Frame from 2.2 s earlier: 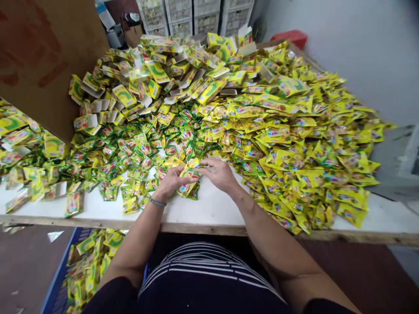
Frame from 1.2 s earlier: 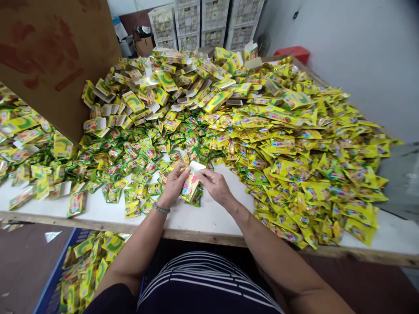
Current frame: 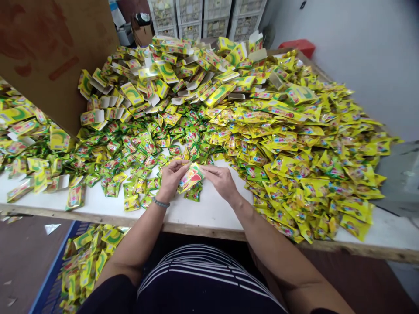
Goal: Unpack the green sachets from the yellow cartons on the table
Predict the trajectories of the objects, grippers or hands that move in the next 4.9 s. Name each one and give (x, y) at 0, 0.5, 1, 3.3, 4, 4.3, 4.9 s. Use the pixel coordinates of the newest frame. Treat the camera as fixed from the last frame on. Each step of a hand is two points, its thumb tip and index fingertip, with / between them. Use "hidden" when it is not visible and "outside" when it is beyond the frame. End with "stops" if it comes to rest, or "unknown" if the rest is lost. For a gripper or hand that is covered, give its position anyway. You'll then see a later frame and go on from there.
yellow carton: hidden hidden hidden (149, 102) (133, 134) (176, 200) (180, 190)
bunch of yellow-green sachets: hidden hidden hidden hidden (222, 177) (219, 176) (213, 195)
left hand: (191, 166)/(189, 163) (190, 166)/(189, 164) (191, 169)/(190, 167) (150, 88)/(148, 94) (135, 130)/(130, 126) (176, 195)/(175, 184) (198, 208)/(184, 184)
right hand: (201, 171)/(196, 168) (195, 173)/(191, 169) (199, 171)/(197, 169) (176, 70)/(184, 74) (184, 120)/(184, 119) (216, 177)/(217, 167) (213, 194)/(213, 182)

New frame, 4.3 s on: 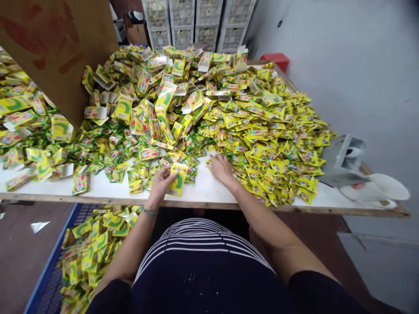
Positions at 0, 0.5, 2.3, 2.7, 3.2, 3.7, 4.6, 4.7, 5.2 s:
yellow carton: (177, 179) (179, 173) hidden (180, 187) stops
bunch of yellow-green sachets: (211, 161) (207, 176) (199, 157) (188, 170) (177, 176) (173, 183) hidden hidden hidden
left hand: (179, 173)/(175, 168) (195, 187)/(183, 168) unknown
right hand: (208, 164)/(209, 156) (206, 176)/(206, 167) (194, 159)/(199, 155) (184, 173)/(193, 175) (180, 173)/(183, 174) (178, 181)/(181, 179) (179, 179)/(178, 176) (179, 180)/(178, 182) (180, 178)/(180, 180)

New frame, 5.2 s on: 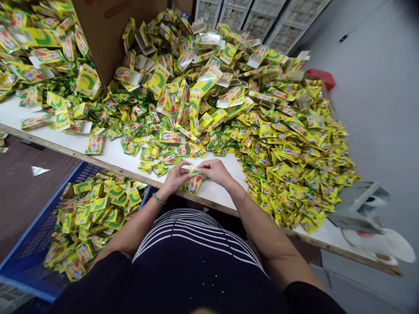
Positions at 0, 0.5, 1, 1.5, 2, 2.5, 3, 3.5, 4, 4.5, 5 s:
yellow carton: (171, 137) (171, 137) (171, 137) (171, 137) (171, 137) (171, 137) (171, 137) (171, 137) (174, 140) (195, 167) (197, 176)
bunch of yellow-green sachets: hidden hidden hidden (186, 149) (197, 159) (206, 168) (202, 170) (203, 163) (212, 167) (214, 158) (208, 161)
left hand: (196, 176)/(192, 166) (196, 176)/(193, 166) (196, 178)/(195, 164) (113, 176)/(106, 174) (198, 163)/(192, 160) (199, 170)/(192, 168) (200, 178)/(193, 170) (202, 173)/(192, 167) (175, 146)/(172, 141) (197, 163)/(194, 164) (204, 171)/(201, 166)
right hand: (196, 170)/(195, 171) (197, 172)/(194, 171) (195, 178)/(190, 168) (185, 150)/(192, 143) (198, 164)/(200, 162) (212, 163)/(213, 164) (203, 167)/(201, 162) (202, 164)/(205, 157) (209, 167)/(209, 164) (210, 157)/(209, 154) (206, 162)/(205, 154)

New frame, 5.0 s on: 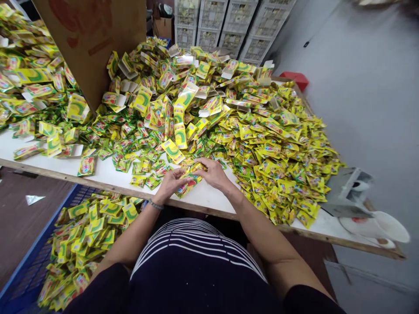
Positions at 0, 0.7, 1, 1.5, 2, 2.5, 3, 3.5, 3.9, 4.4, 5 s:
bunch of yellow sachets: hidden hidden hidden hidden hidden hidden hidden hidden hidden (189, 163) (200, 176)
left hand: (192, 179)/(190, 174) (193, 178)/(193, 172) (193, 180)/(192, 174) (193, 181)/(192, 173) (192, 177)/(186, 169) (188, 177)/(184, 171) (187, 178)/(179, 173) (189, 180)/(184, 174) (187, 178)/(183, 174) (128, 195)/(122, 192) (190, 175)/(189, 172)
right hand: (194, 170)/(193, 163) (195, 170)/(200, 167) (193, 174)/(199, 174) (195, 170)/(196, 173) (195, 173)/(192, 175) (190, 179)/(190, 178) (188, 177)/(187, 178) (192, 178)/(191, 178) (191, 184)/(187, 176) (187, 163)/(188, 161) (199, 178)/(203, 173)

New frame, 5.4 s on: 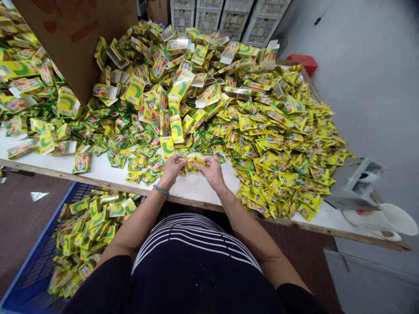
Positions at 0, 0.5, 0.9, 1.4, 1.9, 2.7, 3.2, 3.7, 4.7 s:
yellow carton: (168, 147) (168, 147) (168, 147) (168, 147) (167, 151) (191, 182) (186, 187) stops
bunch of yellow sachets: (195, 163) (217, 162) (209, 168) (200, 167) (198, 175) (204, 166) (195, 170) (193, 174) hidden
left hand: (191, 158)/(187, 158) (207, 164)/(200, 162) (205, 169)/(199, 166) (199, 169)/(190, 164) (160, 153)/(166, 139) (197, 180)/(190, 176) (192, 184)/(190, 178) (193, 186)/(192, 180) (187, 181)/(185, 172)
right hand: (193, 163)/(202, 163) (218, 165)/(218, 157) (210, 170)/(213, 160) (198, 169)/(202, 159) (195, 175)/(198, 177) (201, 168)/(205, 168) (193, 168)/(194, 169) (192, 174)/(193, 173) (194, 179)/(191, 179)

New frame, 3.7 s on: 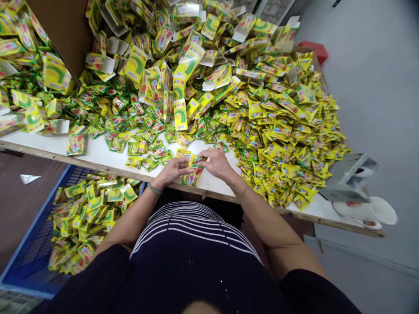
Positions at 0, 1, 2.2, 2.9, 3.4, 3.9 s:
bunch of green sachets: hidden (220, 148) (220, 148) (223, 146) (210, 158) (196, 157)
left hand: (197, 173)/(195, 167) (191, 168)/(188, 159) (193, 170)/(189, 160) (99, 168)/(98, 167) (189, 153)/(184, 152) (200, 157)/(186, 156)
right hand: (196, 160)/(197, 160) (198, 166)/(194, 166) (196, 168)/(191, 165) (224, 145)/(223, 143) (208, 156)/(208, 151) (200, 155)/(198, 154)

